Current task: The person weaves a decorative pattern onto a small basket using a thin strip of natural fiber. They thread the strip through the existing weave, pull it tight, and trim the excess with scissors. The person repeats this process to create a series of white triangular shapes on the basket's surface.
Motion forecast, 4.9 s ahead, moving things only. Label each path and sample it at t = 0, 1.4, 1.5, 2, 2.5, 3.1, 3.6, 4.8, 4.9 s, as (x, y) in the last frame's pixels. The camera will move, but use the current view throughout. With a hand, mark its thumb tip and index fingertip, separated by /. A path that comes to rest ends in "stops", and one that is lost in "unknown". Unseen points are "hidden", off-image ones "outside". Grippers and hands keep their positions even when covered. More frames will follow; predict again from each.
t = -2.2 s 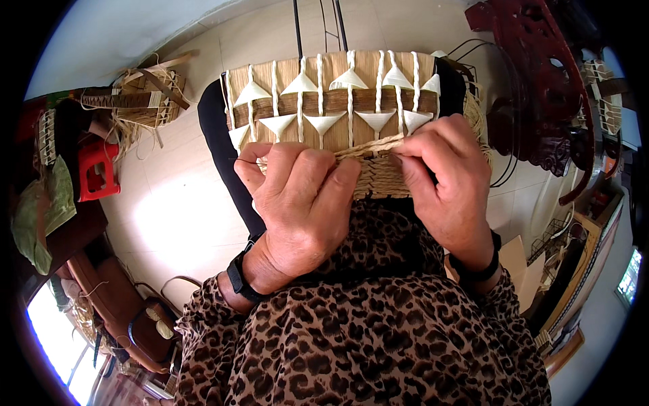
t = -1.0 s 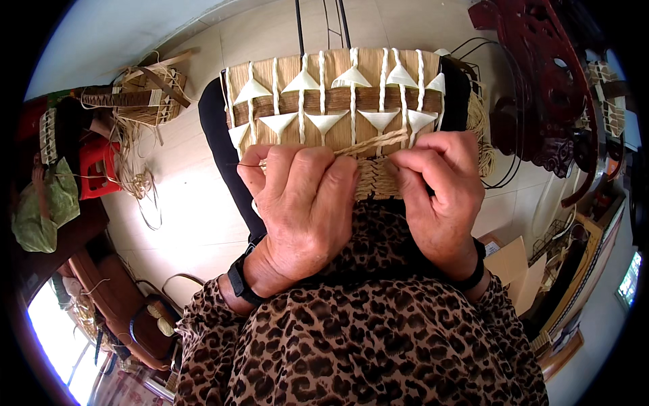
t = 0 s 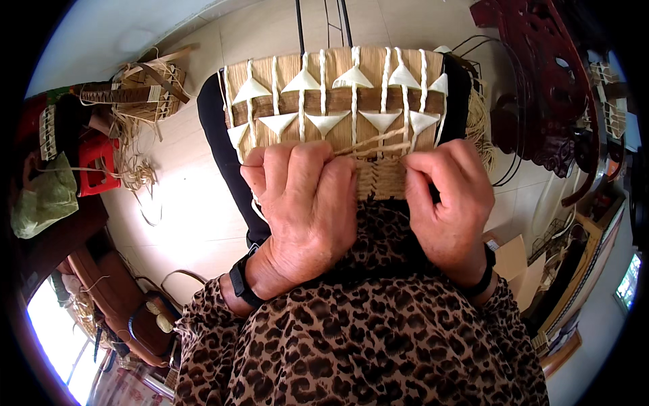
woven basket with white triangles: (337, 115) (352, 107) (350, 107) (346, 110) (341, 109) stops
twisted tan fiber strand: (371, 144) (383, 136) (382, 136) (378, 136) (376, 133) (365, 135) (371, 134) stops
left hand: (349, 169)/(351, 154) (374, 161)/(378, 144) (372, 158)/(377, 144) (365, 155)/(367, 143) (370, 154)/(373, 140) (345, 157)/(350, 150) (384, 162)/(385, 145) (358, 157)/(367, 144) (354, 157)/(364, 144)
right hand: (416, 156)/(419, 156) (415, 148)/(420, 146) (418, 146)/(420, 143) (405, 148)/(408, 143) (404, 151)/(404, 148) (396, 156)/(396, 148) (408, 169)/(414, 164) (411, 146)/(414, 142) (408, 148)/(411, 142)

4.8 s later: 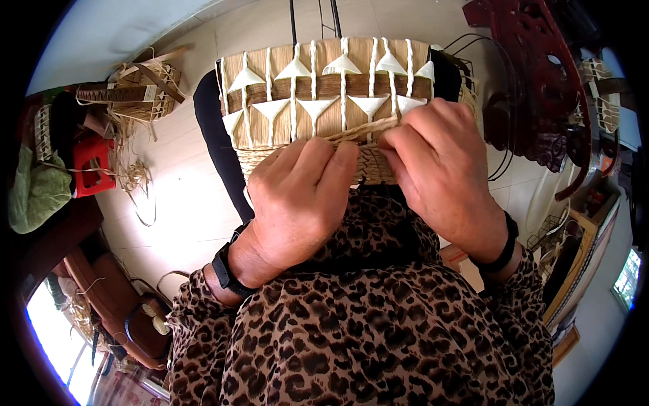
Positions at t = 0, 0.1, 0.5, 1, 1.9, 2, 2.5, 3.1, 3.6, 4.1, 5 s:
woven basket with white triangles: (329, 106) (324, 106) (317, 102) (303, 99) (315, 106) (312, 103) (311, 101) (314, 106) (315, 105) (322, 109) (318, 105)
twisted tan fiber strand: (363, 130) (361, 129) (349, 124) (336, 116) (355, 120) (352, 118) (355, 108) (358, 117) (359, 133) (353, 139) (354, 138)
left hand: (345, 151)/(353, 137) (342, 151)/(350, 137) (335, 147)/(331, 160) (316, 138)/(316, 147) (333, 148)/(341, 142) (329, 146)/(337, 143) (333, 138)/(332, 135) (342, 148)/(341, 143) (344, 152)/(347, 144) (343, 157)/(353, 144) (326, 146)/(340, 127)
right hand: (398, 140)/(401, 135) (395, 142)/(397, 135) (384, 144)/(387, 135) (373, 142)/(373, 132) (393, 135)/(400, 131) (389, 134)/(396, 131) (387, 134)/(391, 132) (381, 137)/(389, 125) (387, 124)/(377, 111) (389, 121)/(394, 115) (388, 129)/(396, 124)

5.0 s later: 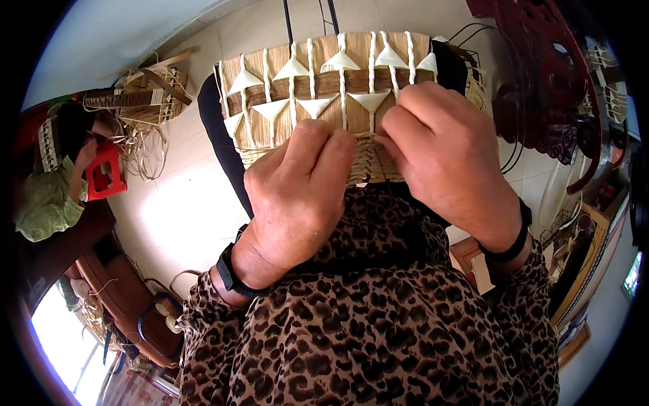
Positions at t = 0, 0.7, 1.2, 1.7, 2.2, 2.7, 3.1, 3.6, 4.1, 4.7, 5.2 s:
woven basket with white triangles: (328, 104) (327, 100) (331, 99) (331, 99) (333, 98) (334, 97) (341, 96) (337, 103) (327, 103) (315, 100) (319, 100)
twisted tan fiber strand: (365, 136) (373, 132) (380, 132) (380, 128) (384, 127) (388, 113) (398, 109) (400, 133) (378, 140) (357, 141) (361, 137)
left hand: (337, 145)/(351, 126) (352, 129)/(364, 113) (363, 127)/(367, 114) (365, 125)/(371, 112) (375, 114)/(374, 114) (369, 114)/(374, 104) (375, 113)/(383, 101) (375, 130)/(386, 120) (354, 138)/(368, 127) (341, 149)/(354, 132) (348, 142)/(357, 128)
right hand: (399, 126)/(407, 121) (410, 126)/(402, 107) (413, 119)/(412, 108) (412, 125)/(398, 107) (404, 114)/(397, 104) (412, 133)/(409, 126) (422, 130)/(423, 124) (412, 140)/(421, 141) (390, 143)/(398, 140) (382, 146)/(388, 141) (384, 138)/(388, 131)

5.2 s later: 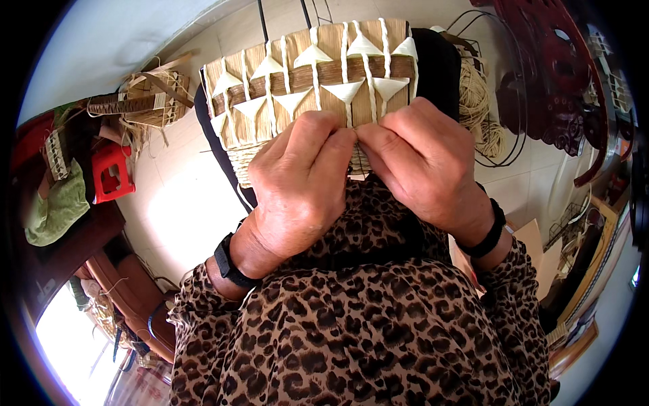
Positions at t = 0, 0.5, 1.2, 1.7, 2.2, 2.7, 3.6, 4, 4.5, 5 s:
woven basket with white triangles: (311, 95) (316, 99) (323, 105) (321, 104) (326, 107) (319, 104) (325, 100) (324, 103) (322, 102) (319, 99)
twisted tan fiber strand: (355, 130) (347, 137) (355, 140) (353, 141) (369, 144) (367, 136) (362, 136) (374, 138) (368, 135) (368, 132)
left hand: (343, 136)/(350, 121) (327, 136)/(329, 124) (321, 159)/(335, 134) (330, 149)/(335, 132) (353, 156)/(362, 135) (356, 140)/(362, 126) (337, 139)/(343, 122) (360, 147)/(362, 137) (355, 140)/(357, 133) (353, 133)/(355, 123)
right hand: (379, 130)/(381, 122) (385, 136)/(388, 128) (396, 135)/(411, 142) (397, 132)/(410, 139) (401, 133)/(416, 144) (396, 126)/(415, 141) (393, 127)/(415, 135) (396, 127)/(417, 139) (394, 116)/(417, 137) (386, 130)/(392, 114)

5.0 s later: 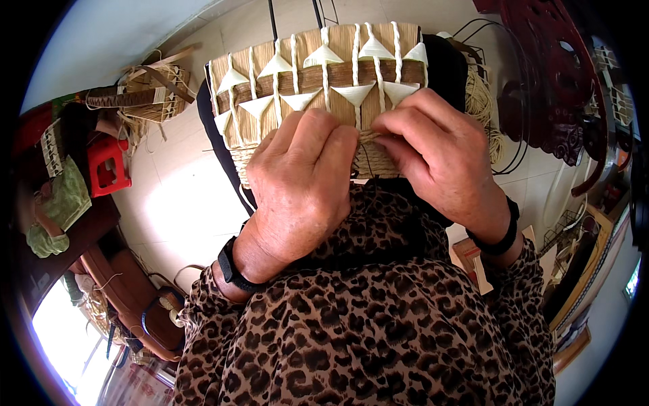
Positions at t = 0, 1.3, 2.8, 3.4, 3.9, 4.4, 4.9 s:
woven basket with white triangles: (318, 99) (309, 124) (344, 145) (352, 142) (345, 138) (339, 140) (337, 143)
left hand: (350, 134)/(353, 125) (338, 157)/(337, 149) (369, 191)/(374, 165) (377, 190)/(380, 161) (351, 199)/(351, 176) (356, 190)/(361, 161) (362, 190)/(366, 161)
right hand: (384, 132)/(391, 117) (361, 44)/(356, 45) (369, 80)/(360, 78) (378, 76)/(368, 74) (377, 71)/(367, 69) (371, 71)/(362, 72) (364, 74)/(356, 75)

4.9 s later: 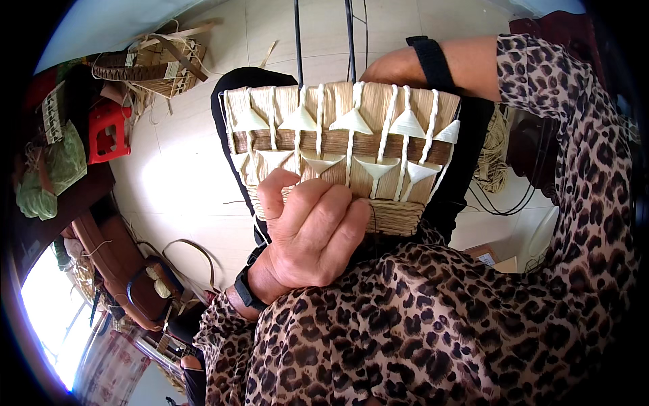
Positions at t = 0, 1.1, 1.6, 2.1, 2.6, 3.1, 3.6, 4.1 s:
woven basket with white triangles: (337, 154) (342, 128) (349, 124) (355, 124) (351, 132) (355, 123) (362, 126) (366, 127)
left hand: (353, 214)/(364, 192) (355, 188)/(374, 167) (368, 184)/(385, 160) (374, 189)/(388, 162) (377, 196)/(383, 172) (376, 184)/(390, 161) (391, 191)/(395, 167) (385, 197)/(399, 171)
right hand: (378, 85)/(369, 83) (390, 57)/(393, 57) (429, 170)/(428, 156) (415, 176)/(413, 165) (409, 182)/(410, 176) (406, 190)/(407, 186) (407, 162)/(415, 153) (432, 179)/(426, 173)

